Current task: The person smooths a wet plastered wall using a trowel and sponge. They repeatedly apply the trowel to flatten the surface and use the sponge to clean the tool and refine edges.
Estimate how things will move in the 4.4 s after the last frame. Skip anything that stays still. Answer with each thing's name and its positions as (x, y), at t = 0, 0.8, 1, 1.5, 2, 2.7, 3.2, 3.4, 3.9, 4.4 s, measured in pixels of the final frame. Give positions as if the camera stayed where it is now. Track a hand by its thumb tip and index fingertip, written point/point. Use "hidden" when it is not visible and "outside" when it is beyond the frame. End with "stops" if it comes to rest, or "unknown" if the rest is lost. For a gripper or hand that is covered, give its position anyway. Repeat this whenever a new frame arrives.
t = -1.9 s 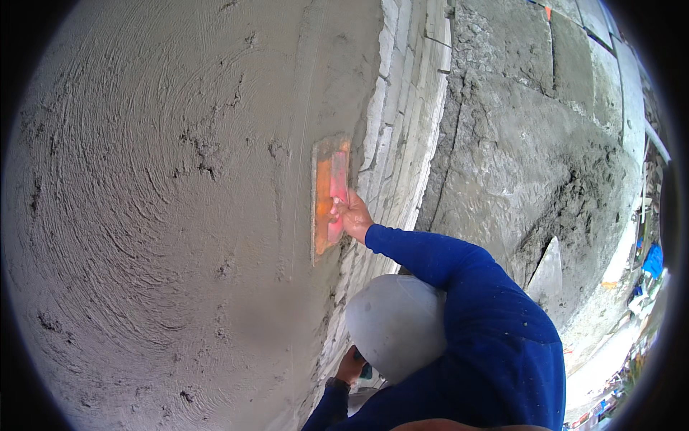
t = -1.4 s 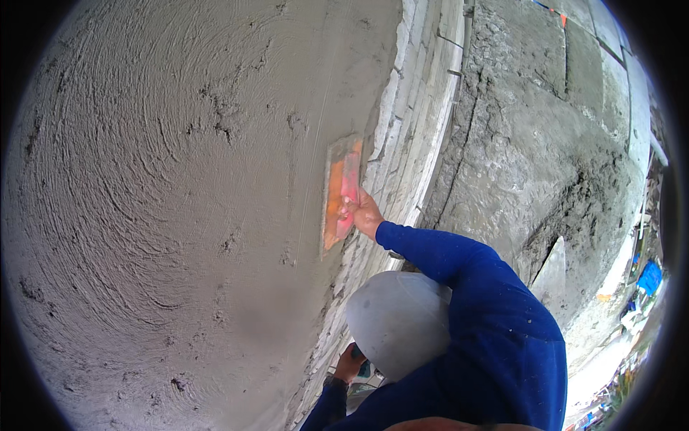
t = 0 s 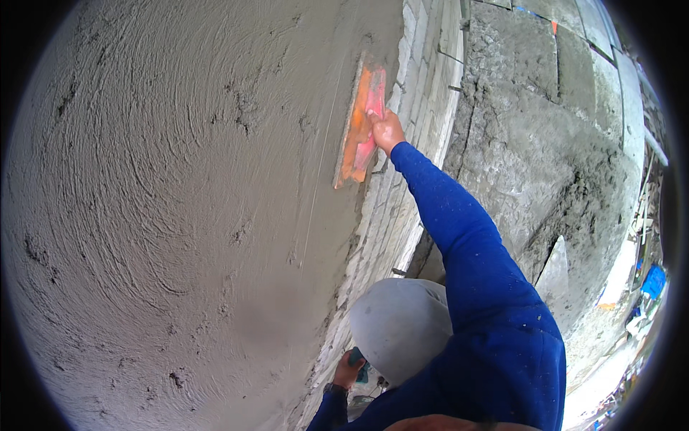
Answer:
orange trowel with pink handle: (361, 121) (346, 162) (343, 105) (336, 195) (361, 156) (354, 210) (355, 205) (349, 244) (359, 217) (373, 132)
blue sponge: (360, 364) (367, 357) (365, 358) (366, 353) (372, 366) (376, 367) (375, 372) (381, 378) (371, 373) (373, 360)
left hand: (365, 359)/(360, 352) (373, 351)/(368, 341) (370, 353)/(364, 344) (374, 347)/(369, 336) (378, 360)/(372, 351) (380, 364)/(372, 355) (378, 371)/(371, 363) (384, 375)/(378, 368) (376, 371)/(371, 362) (378, 360)/(369, 351)
right hand: (368, 119)/(373, 123) (354, 147)/(356, 144) (353, 99)/(358, 101) (343, 186)/(345, 187) (368, 149)/(366, 152) (357, 205)/(357, 206) (357, 202)/(358, 204) (351, 242)/(353, 244) (361, 211)/(362, 214) (377, 122)/(378, 128)

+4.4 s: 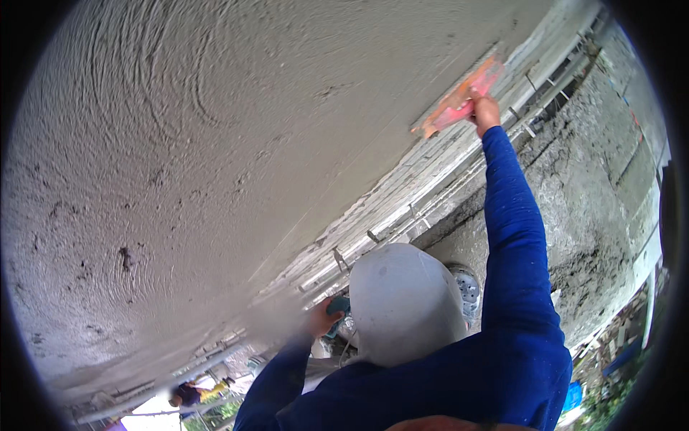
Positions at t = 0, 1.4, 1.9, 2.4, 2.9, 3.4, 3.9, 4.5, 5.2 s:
orange trowel with pink handle: (460, 97) (360, 206) (294, 284) (258, 309) (251, 288) (301, 251) (362, 235) (265, 300) (290, 307)
blue sponge: (338, 311) (270, 354) (280, 327) (277, 316) (270, 308) (296, 297) (310, 280) (294, 299) (254, 325)
left hand: (344, 314)/(337, 300) (271, 358)/(265, 346) (280, 329)/(278, 320) (276, 319)/(276, 314) (271, 308)/(270, 297) (300, 297)/(299, 285) (314, 281)/(312, 266) (296, 304)/(293, 284) (256, 331)/(251, 317)
right hand: (470, 91)/(466, 97) (369, 201)/(364, 201) (299, 295)/(298, 286) (267, 323)/(266, 317) (273, 319)/(275, 307) (311, 285)/(315, 277) (359, 274)/(360, 263) (280, 321)/(276, 307) (297, 314)/(298, 305)

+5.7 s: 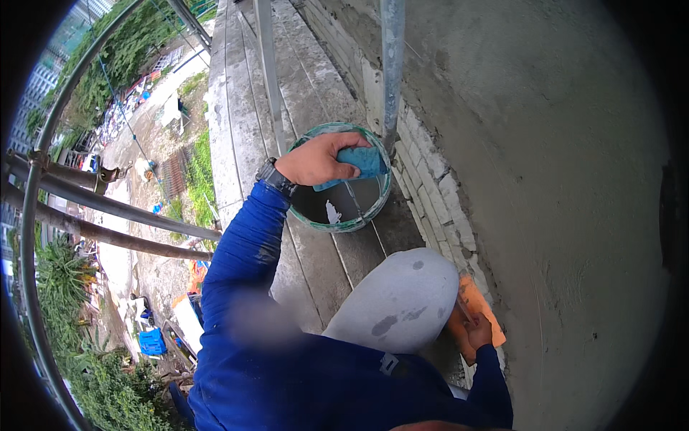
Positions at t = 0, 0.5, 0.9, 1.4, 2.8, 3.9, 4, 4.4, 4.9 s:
orange trowel with pink handle: (474, 317) (471, 312) (462, 307) (459, 295) (455, 299) (449, 298) (452, 298) (457, 299) (460, 306)
blue sponge: (358, 165) (328, 191) (325, 186) (321, 181) (479, 293) (482, 277) (482, 278) (483, 287) (496, 285)
left hand: (356, 175)/(370, 153) (327, 192)/(328, 183) (343, 204)/(343, 198) (325, 194)/(324, 177) (477, 295)/(482, 292) (477, 282)/(482, 279) (478, 282)/(481, 279) (482, 287)/(482, 283) (491, 288)/(494, 285)
right hand: (465, 323)/(470, 318) (464, 313)/(469, 313) (457, 312)/(462, 309) (454, 290)/(457, 283) (470, 273)/(467, 270) (456, 289)/(455, 281) (460, 288)/(459, 280) (470, 278)/(465, 277) (466, 287)/(466, 283)

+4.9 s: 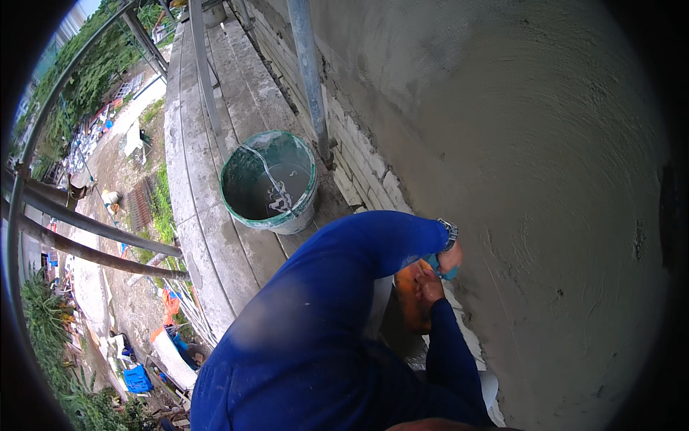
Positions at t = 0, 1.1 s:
orange trowel with pink handle: (416, 295) (427, 304)
blue sponge: (445, 267) (460, 256)
left hand: (439, 270)/(443, 268) (452, 259)/(462, 254)
right hand: (417, 275)/(418, 272) (424, 295)/(426, 289)

